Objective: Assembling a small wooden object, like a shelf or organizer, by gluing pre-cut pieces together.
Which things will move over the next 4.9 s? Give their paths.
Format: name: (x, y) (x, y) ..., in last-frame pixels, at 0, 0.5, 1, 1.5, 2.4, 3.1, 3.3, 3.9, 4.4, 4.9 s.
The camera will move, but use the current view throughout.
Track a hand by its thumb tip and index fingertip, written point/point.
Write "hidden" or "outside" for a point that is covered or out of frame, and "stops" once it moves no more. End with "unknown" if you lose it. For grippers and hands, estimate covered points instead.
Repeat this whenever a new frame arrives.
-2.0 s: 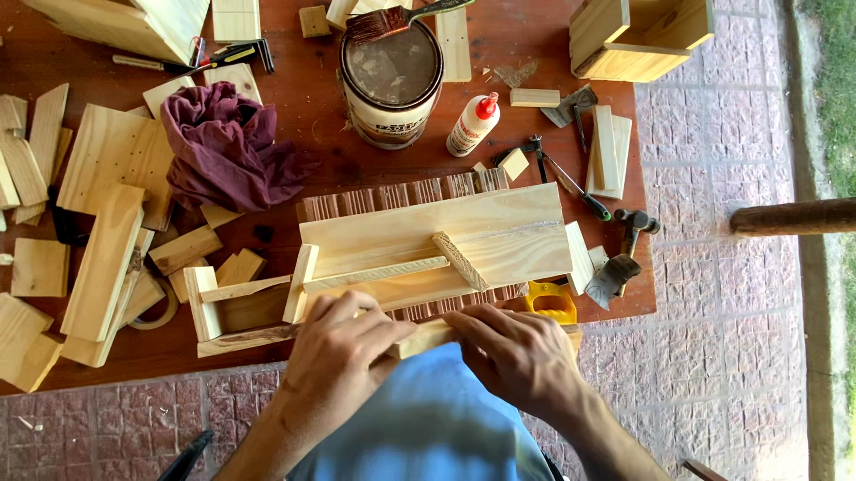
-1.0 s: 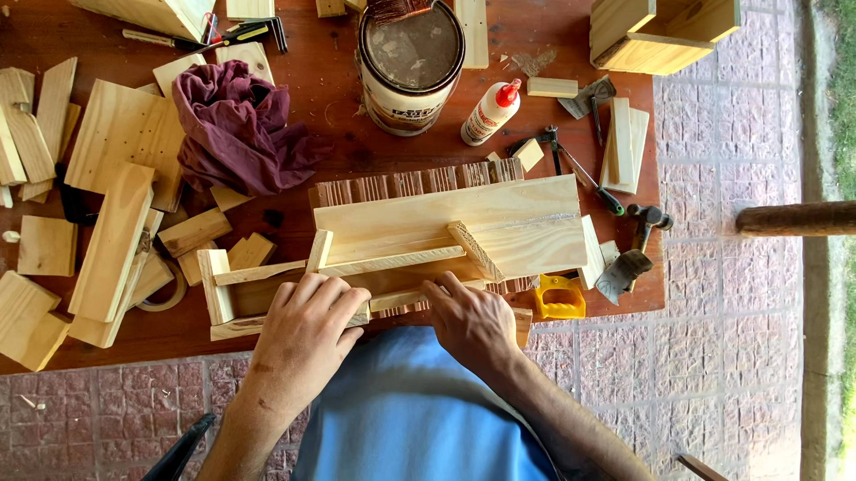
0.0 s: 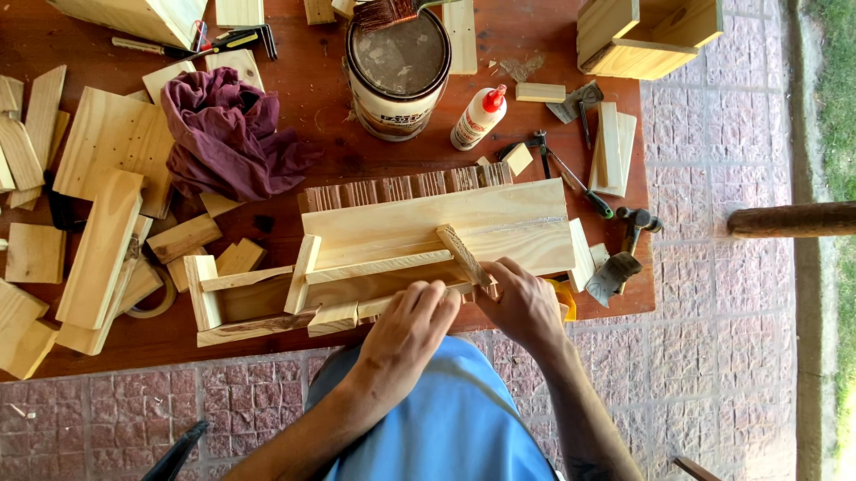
long pine side panel: (391, 303) (406, 299) (407, 300) (406, 300) (401, 300) (376, 320) stops
bevelled pine divider: (464, 258) (458, 259) (459, 260) (459, 259) (491, 244) (490, 307) (481, 303) (486, 302) (481, 294) (482, 295)
left hand: (430, 318)/(454, 300) (417, 301)/(429, 289) (418, 298)/(427, 292) (417, 300)/(425, 292) (430, 300)/(436, 291) (480, 348)/(482, 286) (472, 326)/(470, 300) (454, 308)/(475, 338) (475, 321)/(475, 320) (466, 306)/(479, 314)
right hand: (477, 291)/(476, 274) (460, 296)/(473, 278) (461, 296)/(472, 277) (461, 296)/(471, 276) (506, 277)/(509, 277) (541, 290)/(536, 335) (544, 288)/(533, 344) (535, 298)/(522, 287) (523, 297)/(504, 299) (520, 296)/(512, 303)

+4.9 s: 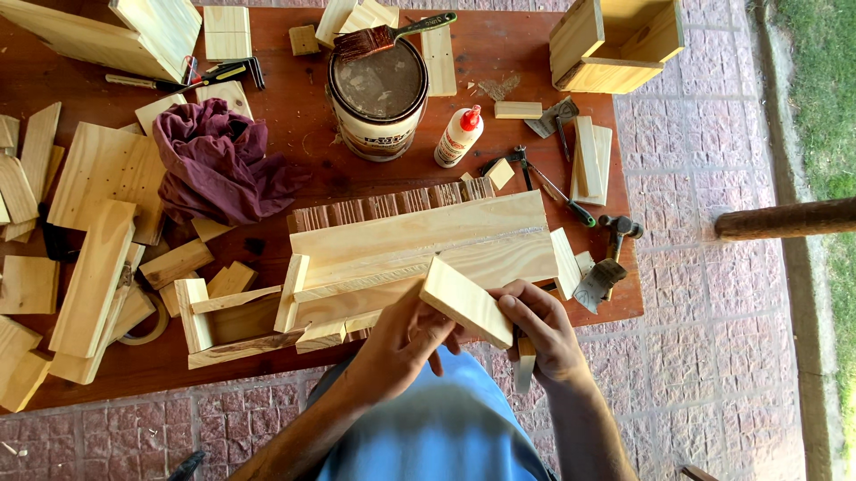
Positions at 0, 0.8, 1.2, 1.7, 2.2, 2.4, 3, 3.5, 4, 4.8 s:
bevelled pine divider: (467, 302) (443, 320) (454, 315) (448, 320) (455, 312) (449, 316) (449, 290) (458, 261) (445, 271) (443, 272)
small rectangular pine block: (524, 363) (504, 385) (512, 380) (506, 387) (509, 378) (506, 384) (519, 363) hidden hidden (536, 325)
left hand: (450, 312)/(464, 320) (415, 306)/(434, 264) (428, 306)/(436, 247) (418, 303)/(438, 250) (465, 343)/(435, 240) (428, 305)/(440, 250) (437, 302)/(422, 230) (442, 291)/(418, 237) (409, 310)/(413, 295) (418, 312)/(418, 298)
right hand: (504, 301)/(497, 308) (476, 317)/(471, 327) (482, 309)/(478, 320) (479, 317)/(472, 324) (485, 309)/(480, 315) (481, 315)/(470, 321) (497, 306)/(480, 284) (482, 298)/(483, 288) (461, 304)/(468, 286) (454, 305)/(457, 286)

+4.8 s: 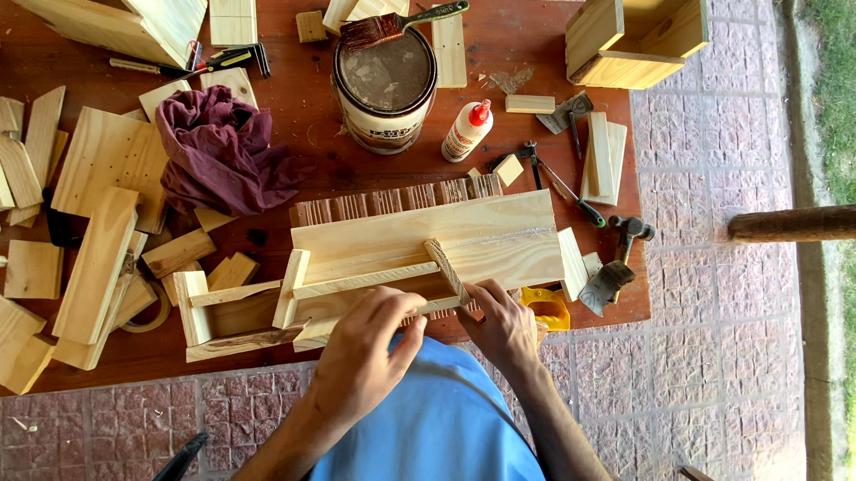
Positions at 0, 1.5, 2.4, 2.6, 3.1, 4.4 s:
long pine side panel: (425, 307) (394, 313) (380, 311) stops
bevelled pine divider: (447, 271) (446, 271) (448, 254) stops
small rectangular pine block: (540, 330) (538, 331) (458, 376) (433, 381) (314, 261) (325, 230)
left hand: (419, 317)/(419, 302) (418, 323)/(424, 302) (386, 396)/(392, 353) (426, 423)/(419, 352) (303, 270)/(326, 263) (277, 244)/(295, 235)
right hand: (457, 305)/(461, 286) (456, 308)/(467, 293) (467, 313)/(463, 350) (477, 290)/(454, 341) (346, 256)/(318, 232) (355, 242)/(345, 236)

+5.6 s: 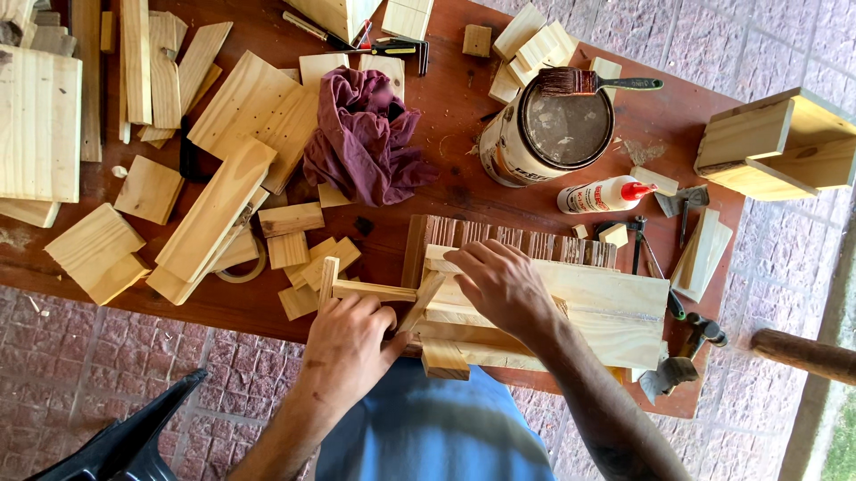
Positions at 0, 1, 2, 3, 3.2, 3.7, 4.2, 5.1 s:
small rectangular pine block: (448, 261) (447, 260) (465, 261) (463, 260) (462, 260) (464, 261) (465, 272) (465, 272)
left hand: (413, 340)/(388, 321) (409, 333)/(391, 329) (424, 251)/(428, 251) (429, 256)/(428, 258) (429, 256)/(428, 258) (430, 256)/(431, 258) (417, 242)/(419, 246) (418, 275)/(416, 272)
right hand: (458, 275)/(447, 260) (466, 272)/(452, 257) (494, 278)/(487, 255) (491, 278)/(484, 265) (487, 276)/(482, 264) (486, 277)/(481, 269) (497, 284)/(487, 268) (600, 317)/(597, 314)

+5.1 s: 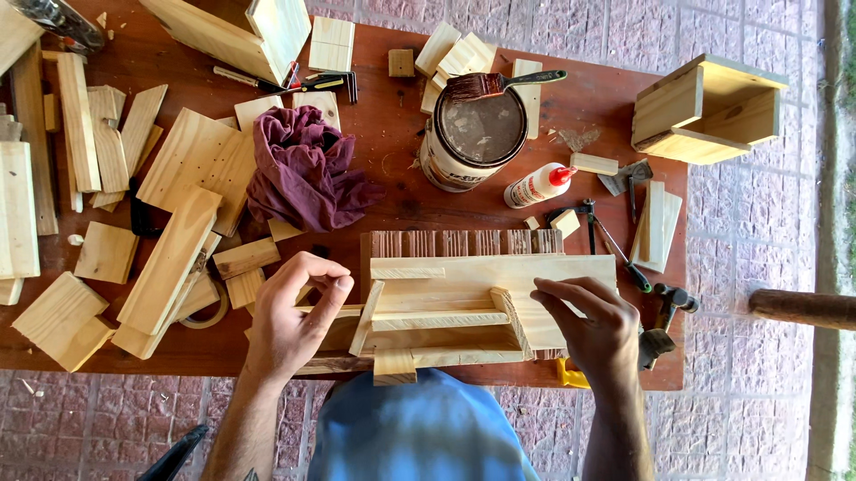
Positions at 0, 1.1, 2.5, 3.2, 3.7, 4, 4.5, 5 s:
narrow pine offcut: (594, 164) (594, 164) (594, 164) (596, 162) (579, 179) stops
worn dark sandpaper scrap: (625, 176) (625, 176) (625, 176) (651, 167) (615, 178) stops
left hand: (348, 278)/(346, 275) (472, 443)/(475, 433) (347, 320)/(346, 309) unknown
right hand: (538, 291)/(532, 288) (540, 353)/(533, 304) (634, 203)/(628, 198) (600, 174)/(590, 167) (559, 158)/(561, 156) (565, 114)/(558, 124) (661, 194)/(670, 193) (626, 251)/(641, 238)

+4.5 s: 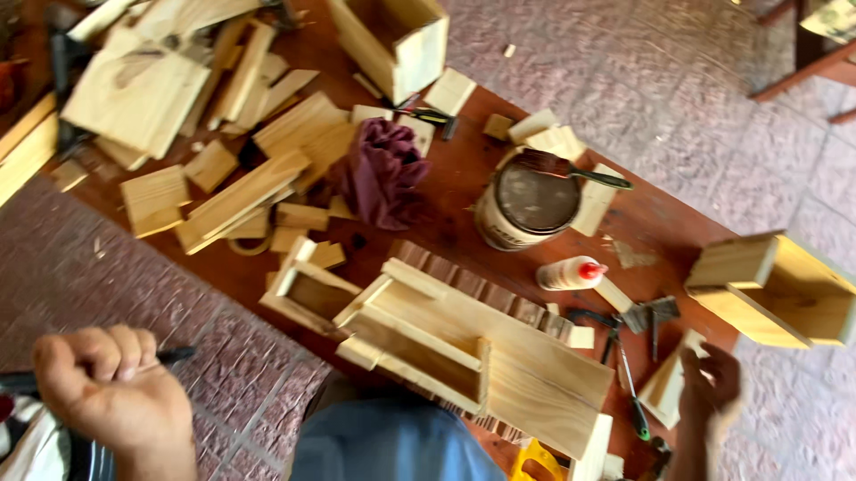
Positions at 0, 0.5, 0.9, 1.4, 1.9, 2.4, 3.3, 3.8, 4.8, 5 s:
small rectangular pine block: (415, 281) (415, 281) (415, 281) (415, 281) (415, 281) (434, 281) (425, 281) (424, 279) (439, 280) (427, 282)
small rectangular pine block: (302, 216) (302, 216) (325, 221) (266, 188) (395, 353) (492, 306) (478, 302) (478, 302) (532, 338) (527, 349)
left hand: (51, 340)/(99, 385) (171, 225)/(189, 234) (319, 234)/(323, 202) (249, 184)/(261, 185) (371, 348)/(380, 336) (418, 275)/(432, 266) (428, 295)/(441, 282) (430, 294)/(439, 283) (450, 292)/(455, 286) (434, 293)/(443, 286)
right hand: (687, 344)/(697, 347) (619, 372)/(639, 368) (542, 397)/(560, 407) (472, 463)/(455, 422) (409, 374)/(424, 348) (512, 321)/(506, 304) (495, 322)/(497, 305) (496, 321)/(497, 305) (555, 359)/(558, 349) (552, 367)/(553, 359)

